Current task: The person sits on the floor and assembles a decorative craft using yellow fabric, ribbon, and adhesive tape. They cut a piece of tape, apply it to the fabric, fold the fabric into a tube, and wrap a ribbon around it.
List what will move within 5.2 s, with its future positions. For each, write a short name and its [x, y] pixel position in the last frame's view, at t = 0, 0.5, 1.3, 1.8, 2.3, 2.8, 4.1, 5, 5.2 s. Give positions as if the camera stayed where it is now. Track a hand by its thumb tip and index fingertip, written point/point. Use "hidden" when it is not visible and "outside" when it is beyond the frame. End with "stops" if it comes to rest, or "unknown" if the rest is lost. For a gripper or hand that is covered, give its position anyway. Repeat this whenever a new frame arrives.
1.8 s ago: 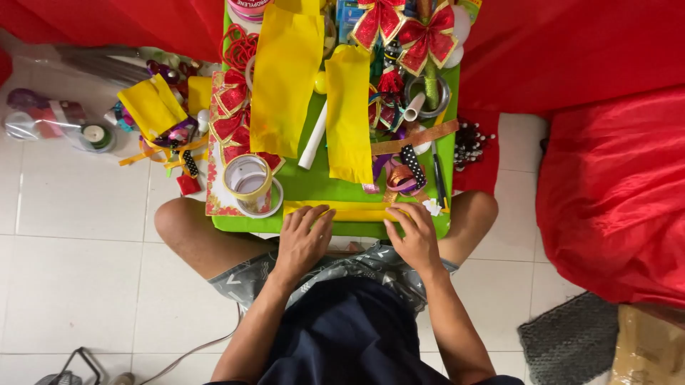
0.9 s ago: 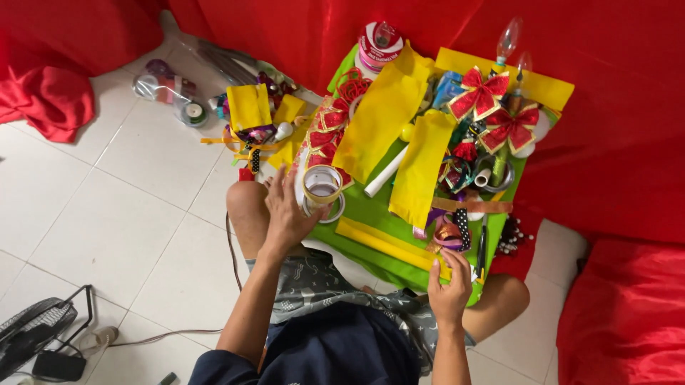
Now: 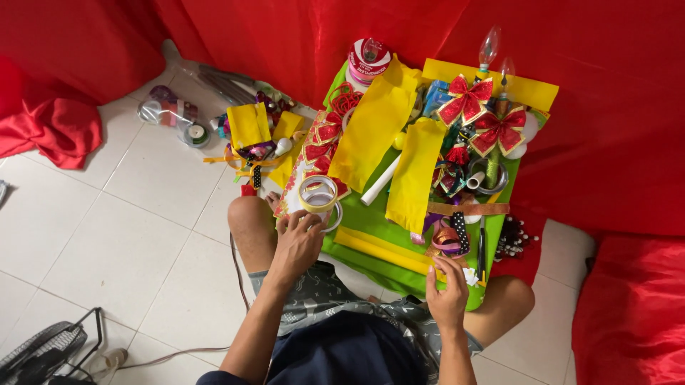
white tape roll: [324, 215] [355, 229] [411, 272] [407, 273] [410, 290] [394, 278] [385, 246] [372, 241] [372, 240]
black craft knife: [482, 251] [482, 251] [482, 251] [482, 251] [482, 251] [481, 244] [435, 266] [418, 291] [415, 293]
left hand: [322, 232]/[324, 225] [338, 238]/[345, 234] [401, 273]/[405, 262] [389, 265]/[390, 263] [401, 305]/[410, 279] [391, 300]/[390, 285] [372, 250]/[387, 256] [371, 249]/[371, 256] [371, 248]/[370, 256]
right hand: [432, 269]/[435, 259] [419, 270]/[422, 261] [400, 290]/[411, 276] [401, 293]/[412, 277] [410, 302]/[412, 283] [470, 255]/[484, 247] [445, 289]/[442, 271] [416, 300]/[413, 289] [412, 300]/[411, 290]

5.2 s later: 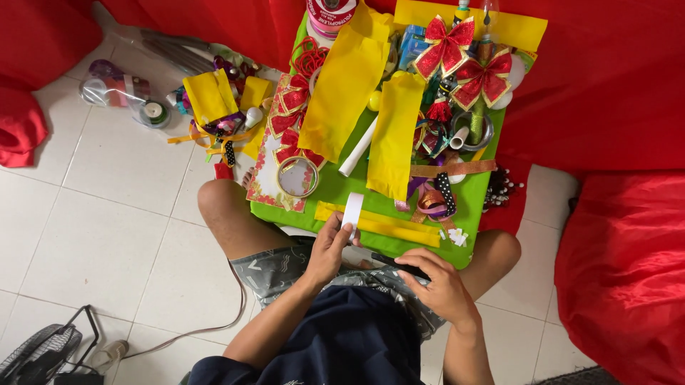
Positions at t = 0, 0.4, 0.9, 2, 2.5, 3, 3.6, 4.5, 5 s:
white tape roll: [352, 215] [352, 214] [353, 219] [356, 221] [359, 222] [361, 223] [356, 220] [309, 189] [283, 171]
black craft knife: [401, 265] [387, 257] [386, 258] [388, 254] [389, 254] [391, 253] [396, 253] [479, 210] [485, 196]
left hand: [351, 224]/[352, 232] [353, 234]/[354, 229] [359, 245]/[359, 235] [363, 250]/[366, 238] [366, 251]/[368, 239] [367, 251]/[369, 241] [361, 247]/[365, 237] [312, 214]/[313, 202] [318, 198]/[296, 174]
right hand: [399, 273]/[397, 263] [395, 266]/[394, 258] [394, 265]/[393, 256] [395, 258]/[391, 256] [394, 257]/[391, 256] [397, 256]/[394, 255] [402, 256]/[399, 255] [475, 219]/[483, 214] [477, 204]/[489, 199]

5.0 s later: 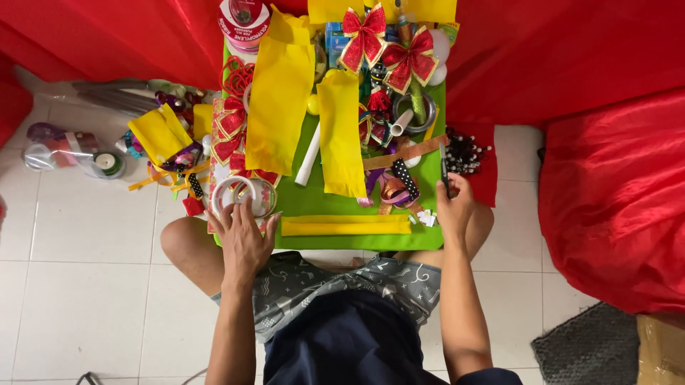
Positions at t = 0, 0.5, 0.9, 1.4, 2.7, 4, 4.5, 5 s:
small white tape piece: hidden hidden [347, 262] [349, 276] [373, 218] [354, 216] stops
left hand: [279, 216]/[251, 198] [273, 219]/[247, 196] [333, 262]/[317, 239] [352, 272]/[334, 254] [348, 233]/[344, 228] [344, 230]/[345, 227] stops
right hand: [440, 183]/[450, 175] [433, 177]/[440, 170] [364, 247]/[357, 243] [359, 273]/[353, 271] [379, 226]/[377, 221] [359, 220]/[359, 216] stops

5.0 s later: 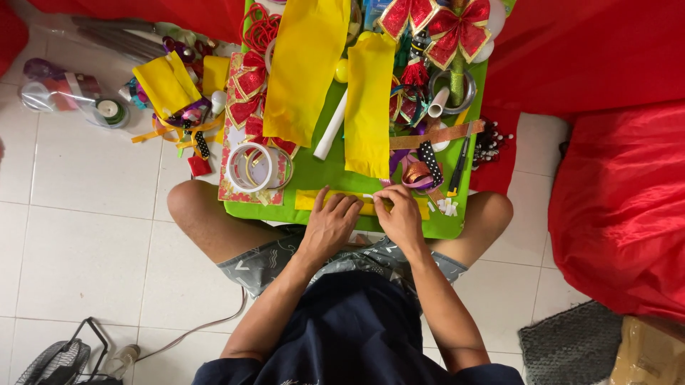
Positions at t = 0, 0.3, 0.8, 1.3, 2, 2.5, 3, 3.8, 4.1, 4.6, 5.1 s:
left hand: [357, 213]/[360, 206] [356, 213]/[360, 206] [355, 213]/[364, 206] [357, 218]/[371, 205] [355, 215]/[366, 203] [357, 214]/[368, 201] [357, 216]/[368, 203] [361, 217]/[373, 183] [357, 217]/[364, 181] [368, 221]/[375, 181] [364, 219]/[369, 179]
right hand: [376, 200]/[376, 198] [379, 202]/[376, 198] [379, 202]/[375, 198] [381, 203]/[375, 197] [382, 206]/[371, 198] [380, 216]/[373, 200] [385, 213]/[378, 197] stops

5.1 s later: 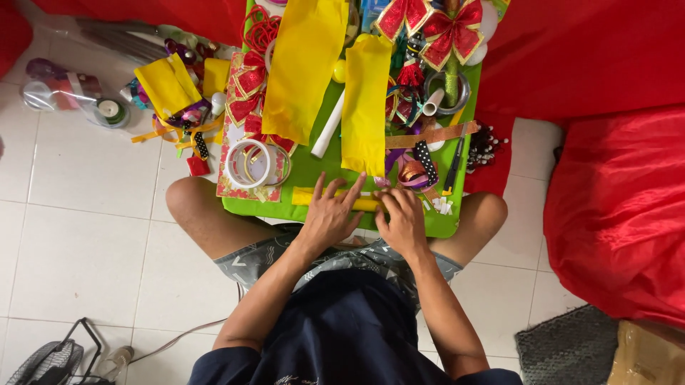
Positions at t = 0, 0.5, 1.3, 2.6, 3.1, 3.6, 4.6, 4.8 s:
left hand: [360, 215]/[365, 175] [360, 213]/[362, 171] [359, 215]/[360, 173] [363, 220]/[369, 180] [358, 217]/[360, 175] [348, 202]/[350, 184] [356, 210]/[354, 208] [356, 209]/[353, 208]

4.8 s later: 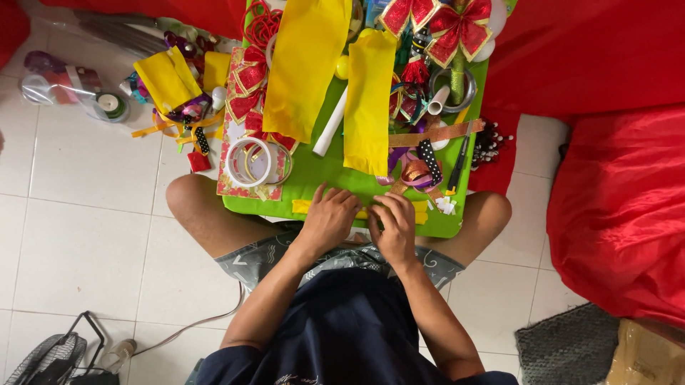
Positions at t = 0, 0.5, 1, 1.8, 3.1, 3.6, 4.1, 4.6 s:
left hand: [358, 208]/[356, 208] [358, 209]/[355, 209] [359, 209]/[357, 209] [358, 210]/[356, 209] [344, 215]/[352, 216] [338, 214]/[347, 214] [336, 211]/[346, 210] [344, 223]/[359, 209]
right hand: [369, 210]/[370, 207] [364, 211]/[368, 211] [365, 212]/[367, 212] [376, 211]/[379, 211] [394, 222]/[392, 218] [390, 221]/[386, 215] [373, 227]/[373, 216] [357, 234]/[365, 211]

